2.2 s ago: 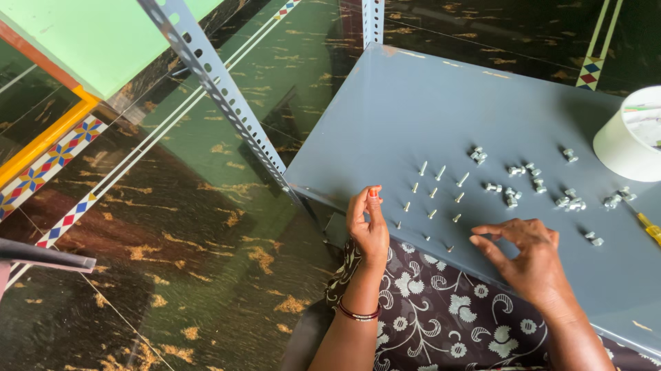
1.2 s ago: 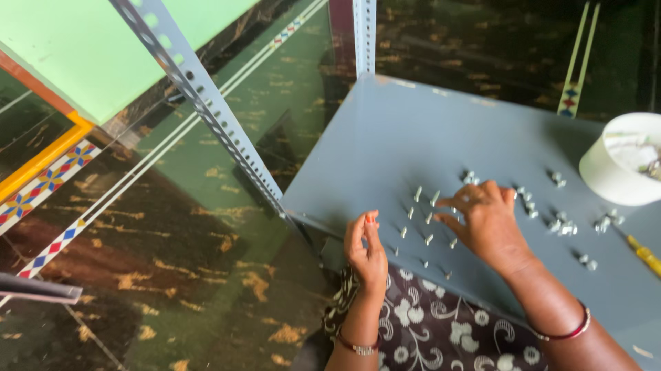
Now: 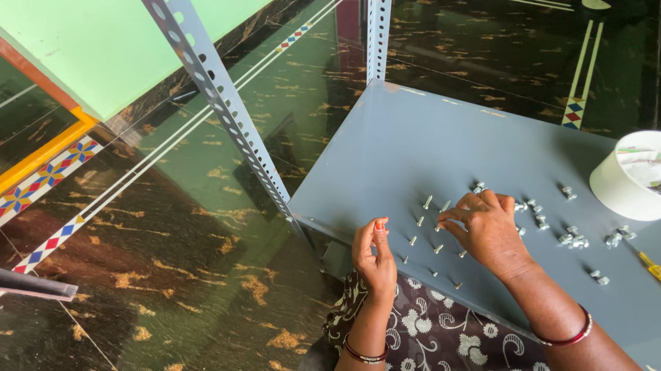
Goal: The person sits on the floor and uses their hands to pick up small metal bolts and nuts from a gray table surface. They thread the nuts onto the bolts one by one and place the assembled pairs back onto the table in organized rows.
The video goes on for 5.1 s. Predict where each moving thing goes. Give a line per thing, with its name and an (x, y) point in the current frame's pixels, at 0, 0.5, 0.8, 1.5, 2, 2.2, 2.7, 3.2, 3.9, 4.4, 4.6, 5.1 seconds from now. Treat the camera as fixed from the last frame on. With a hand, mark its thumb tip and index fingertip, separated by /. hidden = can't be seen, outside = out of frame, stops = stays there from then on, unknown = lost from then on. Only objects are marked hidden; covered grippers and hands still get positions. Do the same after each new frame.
left hand: (380, 225)/(383, 219) (379, 224)/(383, 219) (379, 225)/(383, 219) (378, 225)/(383, 219) (377, 225)/(382, 219) (378, 226)/(382, 220) (378, 226)/(382, 220) (375, 226)/(378, 218) (378, 227)/(379, 217) (378, 228)/(381, 217) (379, 232)/(383, 220) (409, 262)/(407, 242)
right hand: (445, 227)/(444, 219) (448, 228)/(447, 221) (450, 229)/(448, 222) (450, 229)/(449, 222) (453, 226)/(451, 215) (477, 225)/(477, 215) (557, 261)/(554, 254) outside/(657, 249) (632, 254)/(628, 257) (626, 256)/(621, 255) (638, 254)/(640, 248) outside

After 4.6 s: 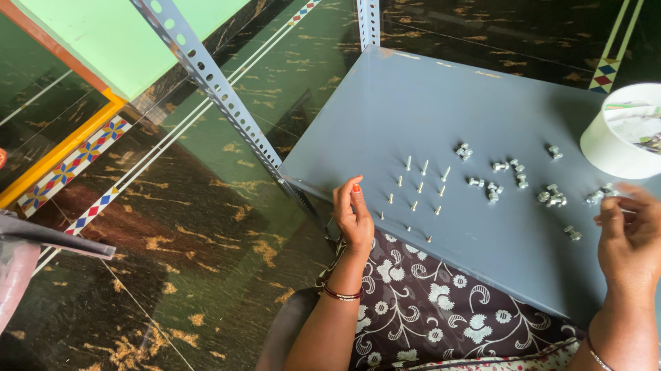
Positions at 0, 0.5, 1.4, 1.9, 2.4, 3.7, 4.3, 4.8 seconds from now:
silver hex bolt with nut: (572, 233) (572, 233) (570, 216) (569, 207) (570, 194) (500, 185) (531, 201) (532, 202)
left hand: (356, 188)/(359, 177) (371, 209)/(370, 191) (616, 269)/(632, 261) (577, 226)/(582, 217) (568, 199)/(571, 183) (494, 189)/(494, 178) (524, 207)/(521, 198) (530, 207)/(526, 196)
right hand: (611, 204)/(615, 198) outside (584, 226)/(597, 205) (571, 214)/(571, 206) (585, 207)/(583, 184) outside (548, 213)/(549, 193) (544, 215)/(540, 197)

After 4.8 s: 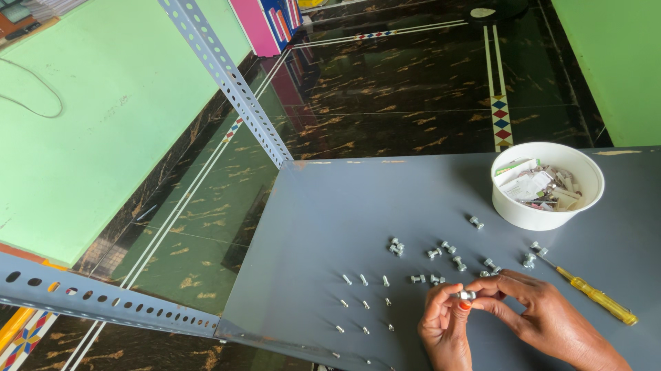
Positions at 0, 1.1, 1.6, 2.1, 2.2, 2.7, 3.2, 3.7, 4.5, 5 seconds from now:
right hand: (480, 310)/(471, 289) (486, 308)/(475, 293) (484, 307)/(487, 301) (481, 308)/(484, 295) (478, 309)/(475, 293) (479, 308)/(474, 290) (481, 306)/(473, 289) (477, 305)/(470, 287) (479, 306)/(475, 283) (480, 310)/(475, 289)

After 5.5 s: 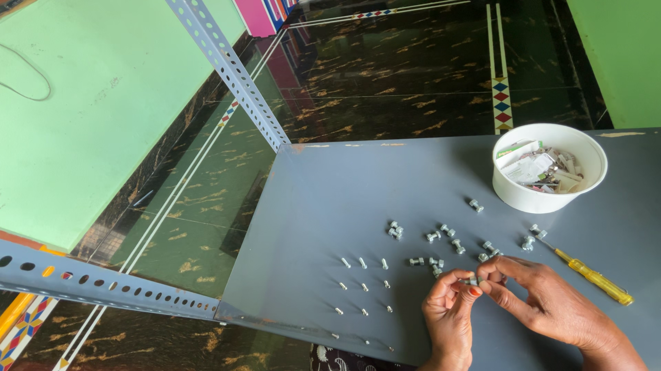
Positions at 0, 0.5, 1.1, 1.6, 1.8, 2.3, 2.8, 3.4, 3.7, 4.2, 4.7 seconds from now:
left hand: (477, 286)/(471, 276) (479, 287)/(471, 275) (468, 284)/(463, 273) (472, 283)/(466, 272) (477, 285)/(472, 274) (472, 284)/(458, 261) (471, 284)/(467, 273) (472, 283)/(466, 264) (469, 281)/(468, 270) (471, 282)/(472, 274) (472, 280)/(478, 273)
right hand: (487, 291)/(480, 278) (485, 295)/(484, 284) (480, 296)/(470, 268) (479, 295)/(474, 269) (482, 293)/(478, 267) (480, 296)/(475, 264) stops

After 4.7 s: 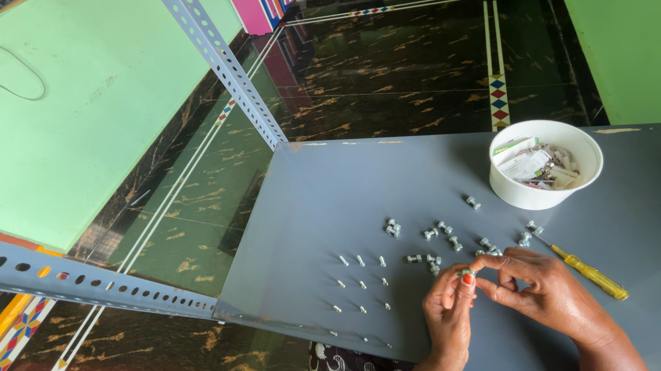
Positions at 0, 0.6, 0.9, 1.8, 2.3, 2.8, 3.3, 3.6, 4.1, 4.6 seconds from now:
silver hex bolt with nut: (466, 273) (466, 275) (467, 276) (469, 278) (466, 272) (467, 278) (467, 276) (488, 261) (524, 237) (549, 227)
left hand: (469, 276)/(476, 270) (468, 278)/(474, 272) (468, 279)/(470, 273) (478, 282)/(472, 273) (465, 273)/(469, 269) (469, 279)/(470, 274) (470, 279)/(468, 274) (477, 279)/(473, 272) (472, 274)/(470, 264) (489, 278)/(483, 264)
right hand: (480, 293)/(473, 257) (477, 293)/(471, 257) (477, 293)/(470, 259) (477, 293)/(466, 266) (479, 287)/(471, 255) (480, 291)/(473, 260) (483, 288)/(476, 265) (478, 296)/(463, 263) (520, 244)/(523, 227) (542, 232)/(554, 221)

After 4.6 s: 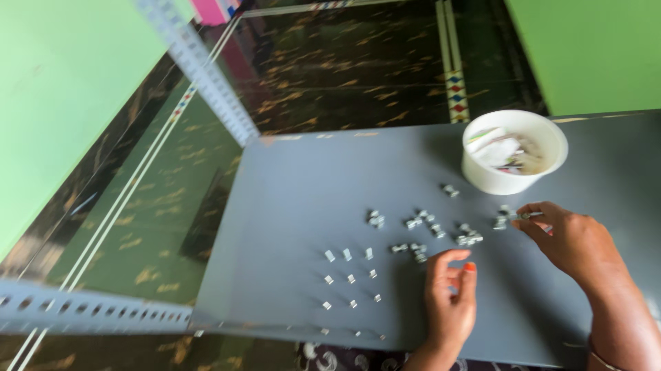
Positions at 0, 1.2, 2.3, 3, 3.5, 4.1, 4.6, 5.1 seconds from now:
silver hex bolt with nut: (524, 216) (327, 241) stops
small bunch of silver bolts with nuts: (375, 220) hidden (399, 231) hidden hidden hidden hidden hidden
small bunch of silver bolts with nuts: (412, 250) (412, 250) (412, 250) (407, 260) (433, 259) (435, 249) hidden hidden
silver hex bolt with nut: hidden hidden hidden hidden hidden (445, 271) (388, 240) (373, 241)
left hand: (472, 268)/(465, 255) (224, 325)/(204, 313) (236, 321)/(212, 309) (242, 317)/(218, 304) stops
right hand: (517, 222)/(526, 211) (336, 247)/(330, 235) (396, 238)/(392, 231) (398, 276)/(388, 254) (438, 263)/(421, 243) (444, 280)/(441, 257) (395, 247)/(390, 232) (377, 248)/(373, 236)

